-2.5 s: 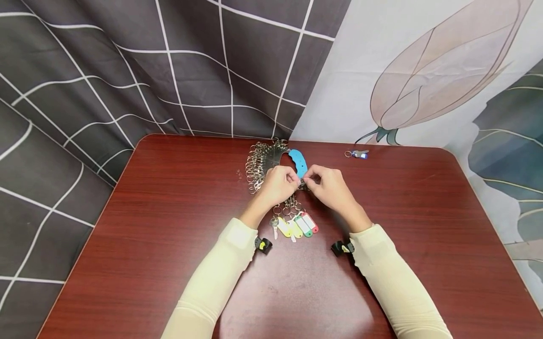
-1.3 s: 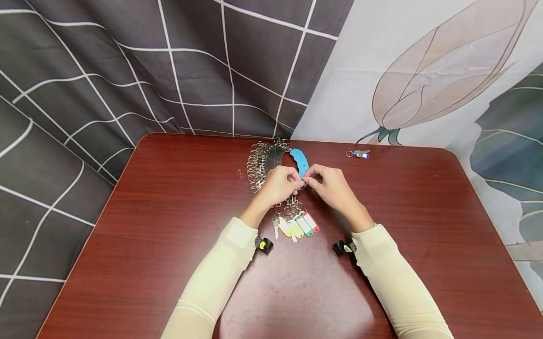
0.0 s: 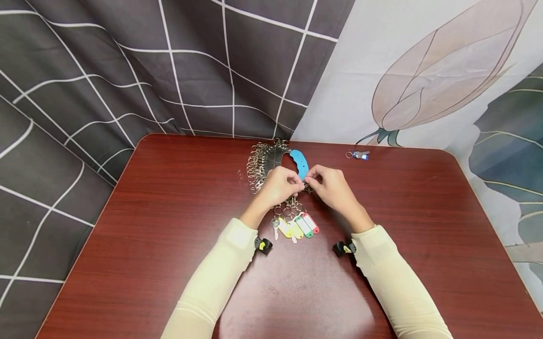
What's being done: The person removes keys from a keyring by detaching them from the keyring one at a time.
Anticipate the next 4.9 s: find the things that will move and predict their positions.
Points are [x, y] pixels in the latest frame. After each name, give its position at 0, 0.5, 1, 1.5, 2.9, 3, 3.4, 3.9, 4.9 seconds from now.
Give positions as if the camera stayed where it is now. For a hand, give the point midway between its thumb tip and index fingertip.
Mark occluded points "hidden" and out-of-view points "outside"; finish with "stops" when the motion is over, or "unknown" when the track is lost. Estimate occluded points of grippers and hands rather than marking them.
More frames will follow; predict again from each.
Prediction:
key with black tag: [307, 186] [305, 187] [305, 187] [306, 188] [308, 182] [309, 182] [312, 177] [316, 174] [343, 161]
left hand: [307, 187] [304, 188] [305, 186] [305, 187] [306, 186] [307, 186] [309, 189] [309, 188] [285, 182]
right hand: [310, 179] [308, 180] [307, 180] [308, 179] [313, 175] [314, 174] [317, 170] [322, 166] [352, 151]

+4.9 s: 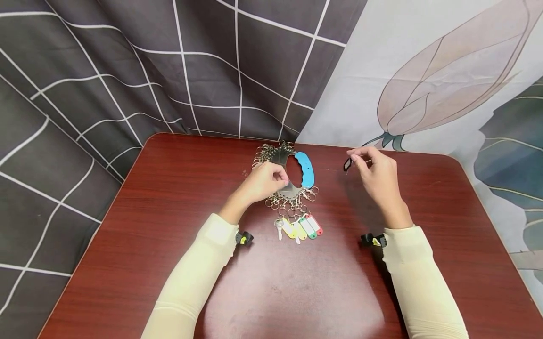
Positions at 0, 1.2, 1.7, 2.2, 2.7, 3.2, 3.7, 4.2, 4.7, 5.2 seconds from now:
key with black tag: [348, 164] [381, 165] [380, 168] [370, 168] [361, 168] [360, 168] [362, 169] stops
left hand: [290, 183] [265, 186] [265, 188] [263, 190] [268, 191] [277, 191] [279, 189] [287, 190] [295, 192] [302, 201]
right hand: [357, 154] [390, 156] [388, 161] [375, 163] [362, 163] [359, 162] [350, 166] [324, 187] [315, 209] [315, 214]

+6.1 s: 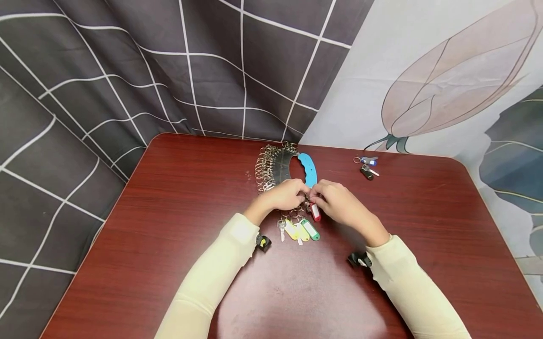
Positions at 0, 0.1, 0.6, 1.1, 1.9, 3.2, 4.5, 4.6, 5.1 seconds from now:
key with red tag: [316, 212] [315, 208] [308, 205] [303, 202] [307, 198] [312, 201] stops
left hand: [308, 201] [308, 200] [312, 191] [308, 186] [305, 185] [304, 186] [307, 185] [307, 186] [310, 191]
right hand: [316, 199] [315, 197] [314, 190] [313, 191] [310, 192] [311, 187] stops

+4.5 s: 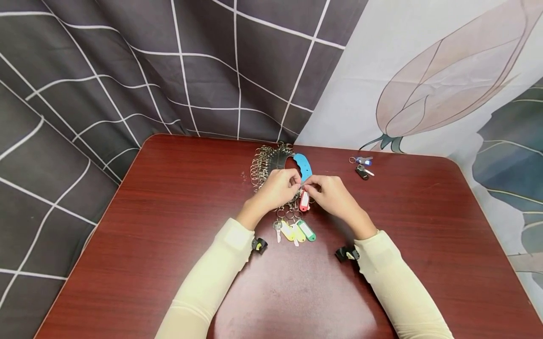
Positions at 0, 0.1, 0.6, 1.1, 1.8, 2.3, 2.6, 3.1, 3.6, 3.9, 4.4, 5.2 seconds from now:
key with red tag: [305, 201] [305, 200] [307, 201] [306, 201] [306, 202] [308, 202] [309, 202] [309, 201] [310, 199] [312, 197] [313, 192] [323, 183]
left hand: [303, 185] [303, 187] [305, 192] [304, 193] [305, 192] [305, 194] [304, 195] [305, 193] [304, 194] [307, 196] [311, 200] [306, 200]
right hand: [307, 187] [307, 187] [308, 187] [306, 188] [307, 188] [306, 189] [307, 188] [307, 188] [309, 186] [312, 183] [316, 180] [330, 171]

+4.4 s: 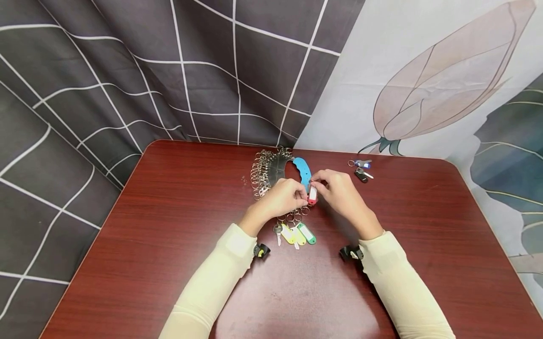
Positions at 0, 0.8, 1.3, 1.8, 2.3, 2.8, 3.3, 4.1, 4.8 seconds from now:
key with red tag: [312, 195] [323, 186] [353, 171] [372, 172] hidden hidden hidden hidden [368, 186]
left hand: [311, 203] [306, 203] [287, 197] [269, 193] [262, 198] [264, 199] [264, 202] [273, 191] [283, 198]
right hand: [316, 183] [329, 174] [362, 160] [378, 163] [376, 174] [363, 180] [361, 185] [359, 178] [320, 200]

